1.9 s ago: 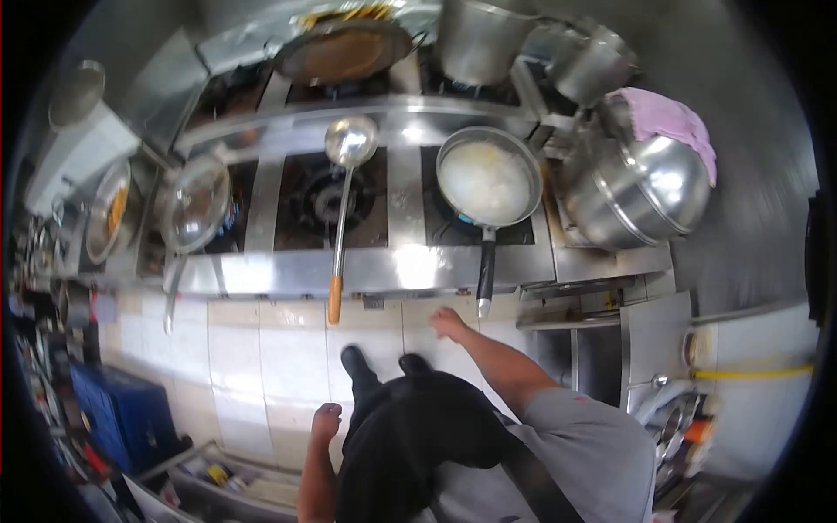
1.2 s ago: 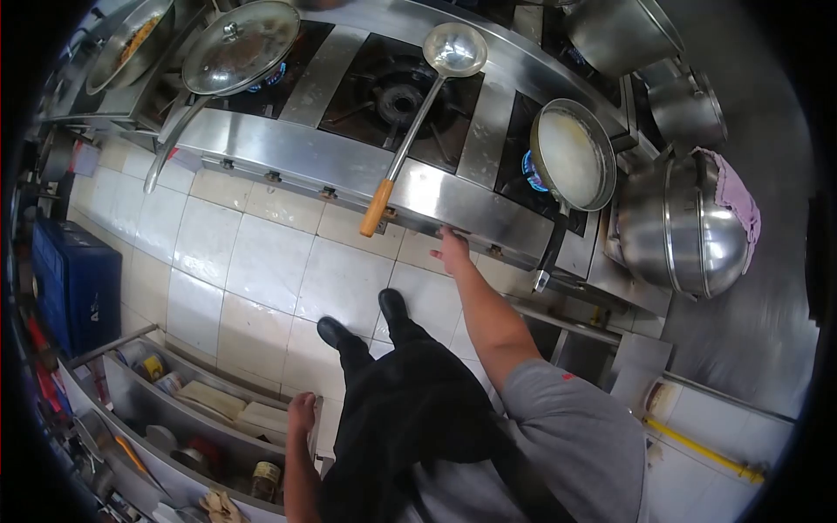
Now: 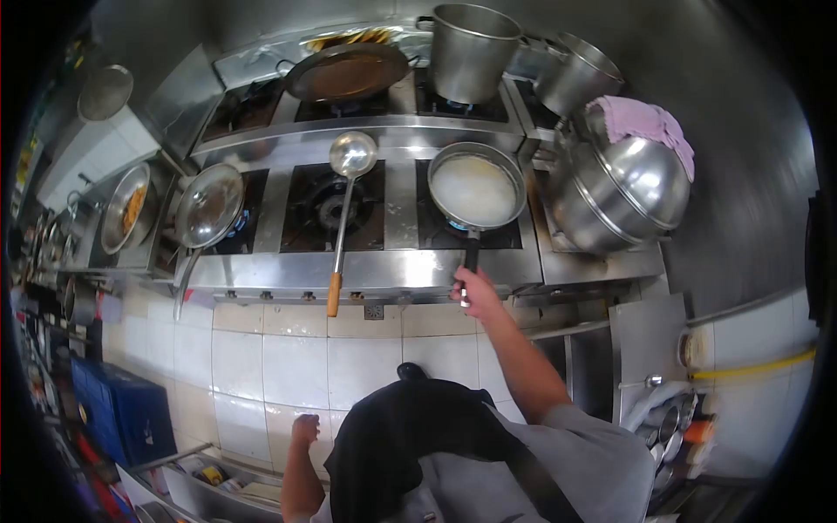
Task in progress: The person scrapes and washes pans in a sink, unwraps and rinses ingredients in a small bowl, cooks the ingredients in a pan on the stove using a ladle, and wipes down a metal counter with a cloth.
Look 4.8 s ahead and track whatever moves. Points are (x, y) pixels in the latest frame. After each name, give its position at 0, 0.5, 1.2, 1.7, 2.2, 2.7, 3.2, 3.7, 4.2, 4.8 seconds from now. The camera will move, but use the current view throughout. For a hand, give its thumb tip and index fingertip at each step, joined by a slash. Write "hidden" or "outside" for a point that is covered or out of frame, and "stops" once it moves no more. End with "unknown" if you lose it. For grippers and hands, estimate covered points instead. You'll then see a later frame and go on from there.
steel ladle with wooden handle: (344, 216) (344, 216) (344, 216) (344, 216) (344, 216) (358, 221) (532, 198) (538, 229) (535, 248) (529, 201)
left hand: (321, 422)/(321, 420) (333, 402)/(333, 396) (338, 415)/(337, 412) (331, 416)/(330, 410) (331, 442)/(329, 436) (326, 452)/(327, 450) (342, 401)/(343, 400) (382, 413)/(379, 406) (374, 377)/(374, 376) (384, 373)/(382, 371)
right hand: (458, 272)/(459, 271) (474, 287)/(477, 284) (479, 286)/(481, 283) (482, 286)/(482, 283) (343, 291)/(356, 289) (359, 258)/(365, 259) (563, 239)/(564, 228) (567, 263)/(567, 261) (565, 297)/(566, 293) (558, 247)/(563, 237)

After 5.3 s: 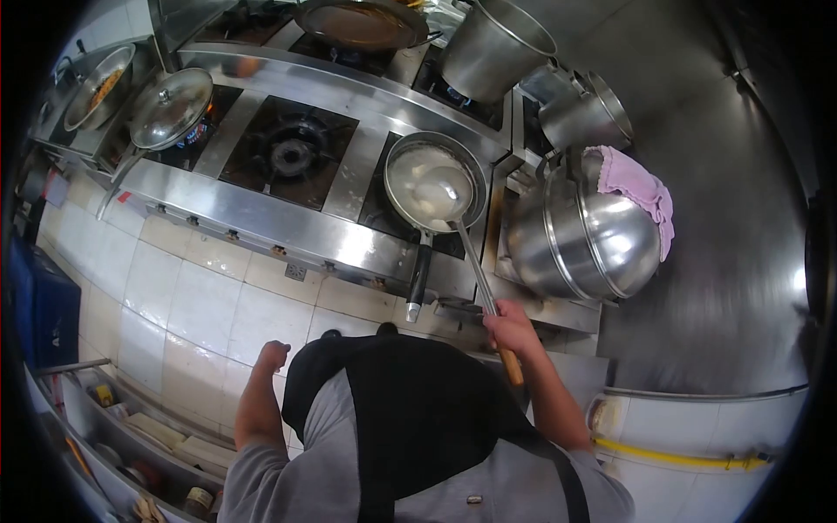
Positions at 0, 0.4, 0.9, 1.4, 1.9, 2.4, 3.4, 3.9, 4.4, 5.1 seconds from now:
steel ladle with wooden handle: (472, 258) (493, 221) (471, 246) (405, 217) (293, 178) (279, 161) (279, 161) hidden hidden hidden
tan cloth: (148, 510) (148, 510) (148, 510) (148, 510) (148, 510) (148, 510) (148, 510) (148, 510) (154, 522) (94, 457)
left hand: (284, 358)/(287, 353) (283, 346)/(284, 342) (282, 362)/(284, 356) (260, 355)/(259, 361) (265, 470)/(277, 475) (216, 447)/(225, 449) (107, 324)/(110, 330) (65, 343)/(72, 348) (124, 503)/(131, 514) unknown
right hand: (485, 321)/(488, 319) (505, 286)/(513, 280) (481, 296)/(487, 295) (417, 272)/(416, 264) (280, 207)/(289, 212) (149, 271)/(143, 264) (204, 283)/(217, 288) (68, 332)/(74, 327) (123, 468)/(126, 463) (67, 412)/(74, 414)

